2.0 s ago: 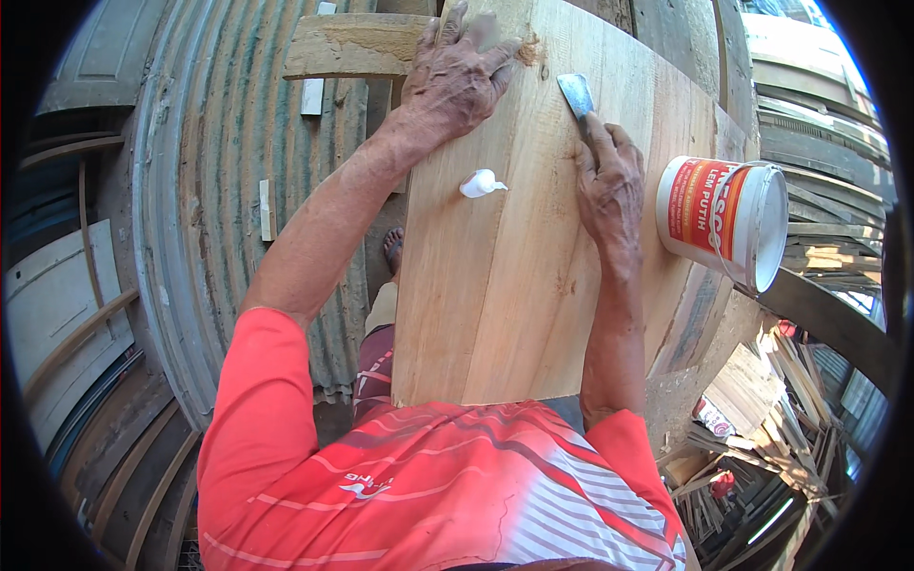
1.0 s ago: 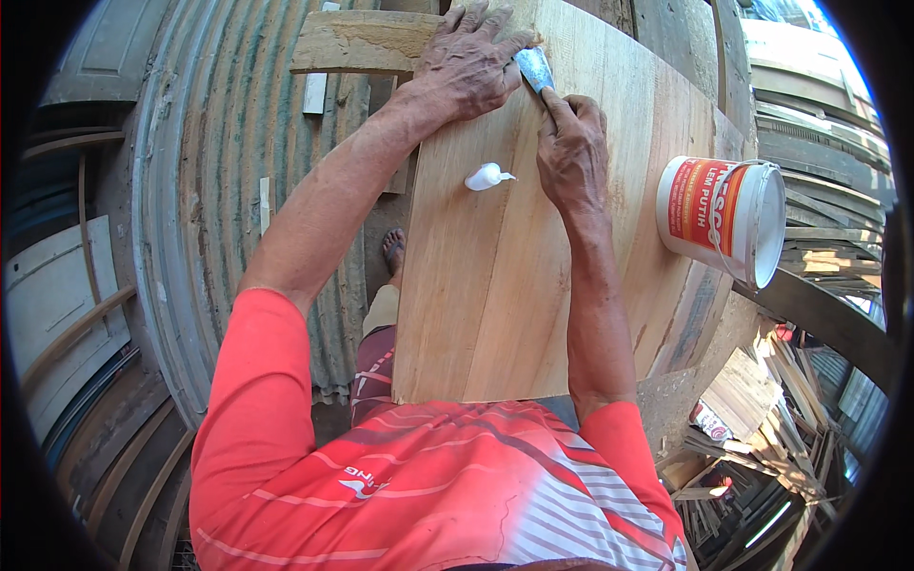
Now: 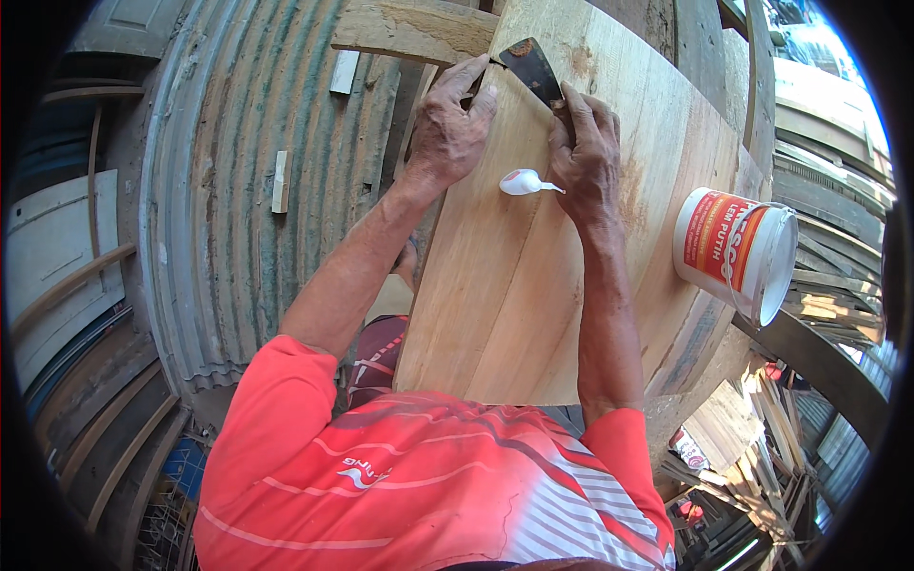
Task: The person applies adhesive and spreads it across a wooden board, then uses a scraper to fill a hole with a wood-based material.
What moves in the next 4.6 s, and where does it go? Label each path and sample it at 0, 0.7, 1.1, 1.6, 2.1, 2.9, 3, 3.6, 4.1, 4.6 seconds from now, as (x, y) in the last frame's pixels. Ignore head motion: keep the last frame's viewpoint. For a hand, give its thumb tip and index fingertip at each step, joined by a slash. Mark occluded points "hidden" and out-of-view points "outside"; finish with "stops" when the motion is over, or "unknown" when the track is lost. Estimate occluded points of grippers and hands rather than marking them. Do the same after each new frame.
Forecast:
metal scraper with wooden handle: (553, 100) (550, 93) (554, 96) (555, 79) (611, 91) (630, 255) (650, 243) (591, 291) (635, 194) (581, 127)
left hand: (490, 89)/(482, 58) (490, 89)/(486, 60) (492, 89)/(483, 60) (489, 89)/(481, 62) (480, 83)/(480, 62) (471, 78)/(465, 52) (475, 79)/(470, 52) (473, 80)/(467, 53) (474, 79)/(470, 52) (485, 86)/(483, 60)
right hand: (559, 120)/(564, 85) (560, 115)/(559, 83) (559, 117)/(559, 84) (567, 101)/(559, 69) (616, 111)/(620, 73) (627, 284)/(640, 261) (648, 271)/(658, 247) (580, 314)/(597, 291) (626, 215)/(637, 196) (581, 150)/(594, 119)

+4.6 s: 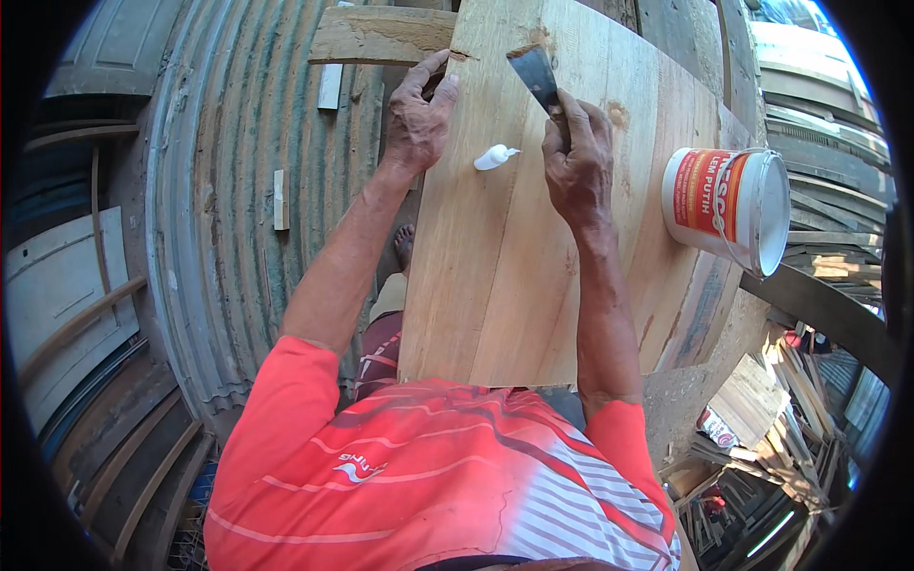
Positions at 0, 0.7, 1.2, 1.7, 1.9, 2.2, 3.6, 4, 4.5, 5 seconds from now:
metal scraper with wooden handle: (551, 103) (526, 82) (509, 80) (504, 79) (512, 69) (516, 83) (527, 59) (526, 57) (526, 64) (520, 65)
right hand: (555, 125)/(562, 93) (535, 103)/(534, 69) (520, 115)/(509, 81) (517, 115)/(503, 82) (525, 106)/(510, 70) (526, 122)/(514, 87) (538, 67)/(534, 48) (537, 65)/(533, 49) (538, 77)/(534, 58) (531, 78)/(526, 53)

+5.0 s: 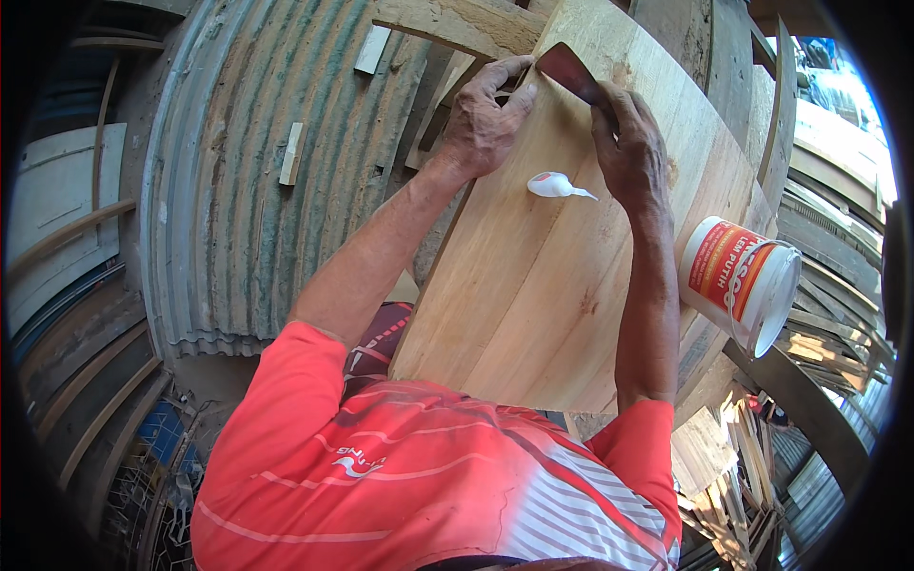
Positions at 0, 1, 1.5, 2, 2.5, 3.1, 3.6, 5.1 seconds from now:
right hand: (600, 110)/(602, 85) (591, 125)/(591, 96) (582, 128)/(579, 98) (599, 121)/(582, 89) (610, 127)/(581, 87) (603, 125)/(578, 92) (612, 138)/(591, 105) (606, 120)/(583, 91)

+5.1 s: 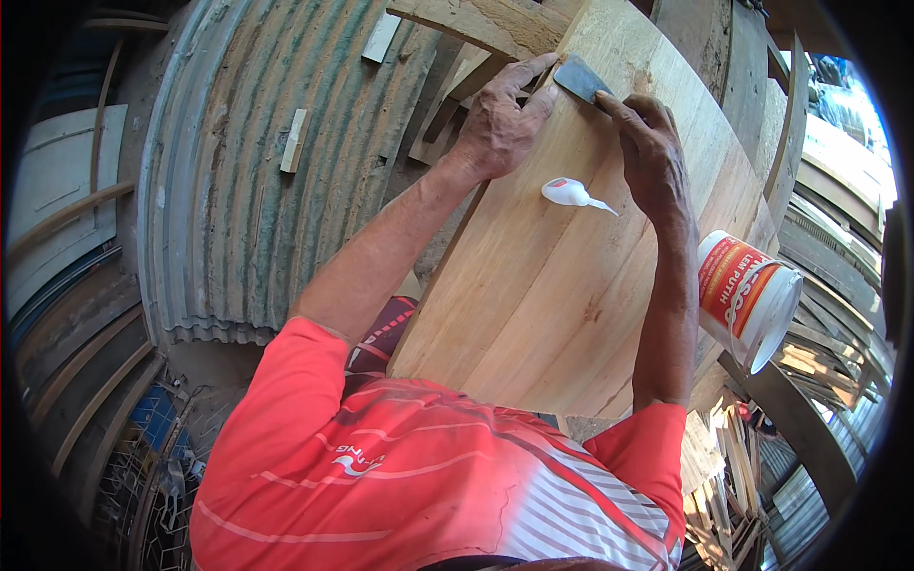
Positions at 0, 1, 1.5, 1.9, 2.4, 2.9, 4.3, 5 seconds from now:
metal scraper with wooden handle: (603, 97) (608, 83) (594, 101) (620, 101) (644, 103) (650, 99) (645, 87) (637, 120)
right hand: (621, 127)/(601, 96) (621, 118)/(610, 83) (609, 144)/(594, 104) (606, 152)/(598, 102) (627, 137)/(635, 109) (626, 138)/(637, 111) (622, 139)/(637, 115) (628, 158)/(640, 132)

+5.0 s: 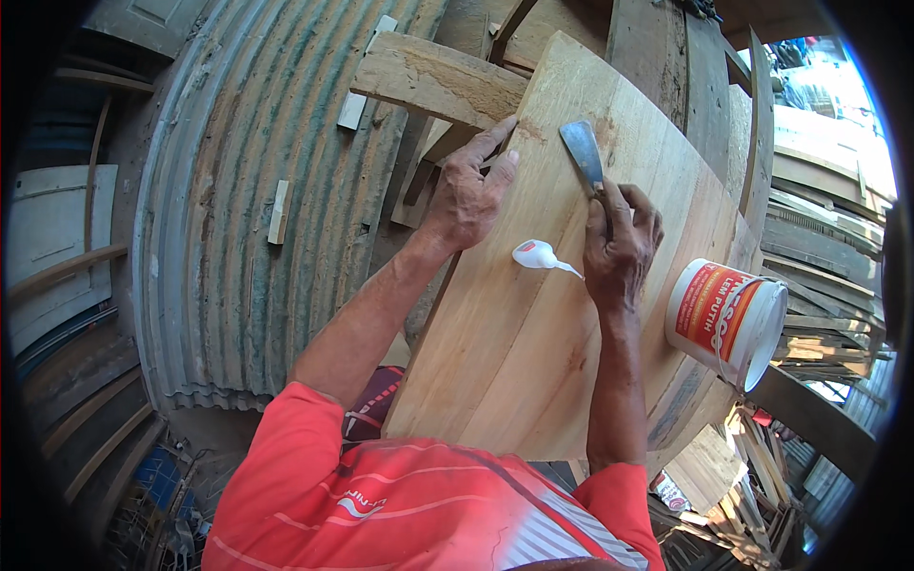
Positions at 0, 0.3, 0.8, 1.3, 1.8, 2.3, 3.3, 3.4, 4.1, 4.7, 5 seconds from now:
metal scraper with wooden handle: (596, 180) (580, 147) stops
small white glue bottle: (537, 256) (537, 256) (576, 219) (590, 190) (613, 179) (596, 174) stops
right hand: (597, 208)/(606, 181) (518, 272)/(564, 226) (565, 224)/(573, 204) (618, 198)/(608, 176) (621, 185)/(613, 177) (599, 170)/(604, 177) (591, 158)/(598, 166) stops

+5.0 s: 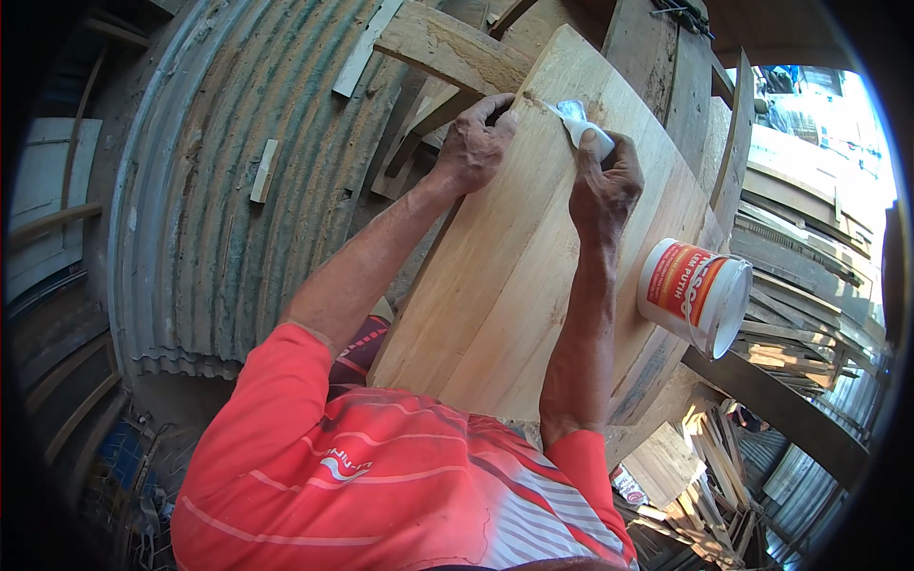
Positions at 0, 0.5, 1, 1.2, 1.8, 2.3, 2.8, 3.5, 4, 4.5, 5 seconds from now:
small white glue bottle: (588, 136) (592, 139) (594, 141) (593, 141) (617, 194) (623, 288) (618, 296) (492, 349) (422, 288) (406, 278) (416, 275)
left hand: (516, 115)/(512, 100) (515, 115)/(511, 100) (516, 115)/(511, 99) (515, 114)/(511, 100) (513, 113)/(503, 89) (562, 177)/(572, 152) outside (510, 369)/(509, 331) (444, 292)/(436, 261) (432, 278)/(410, 241) (439, 278)/(417, 240)
right hand: (586, 130)/(591, 138) (590, 134)/(593, 142) (594, 136)/(595, 144) (594, 135)/(595, 144) (631, 201)/(620, 195) (626, 303)/(630, 286) (616, 311)/(620, 296) (493, 366)/(501, 347) (600, 212)/(630, 193) (570, 231)/(595, 193) (578, 243)/(605, 217)

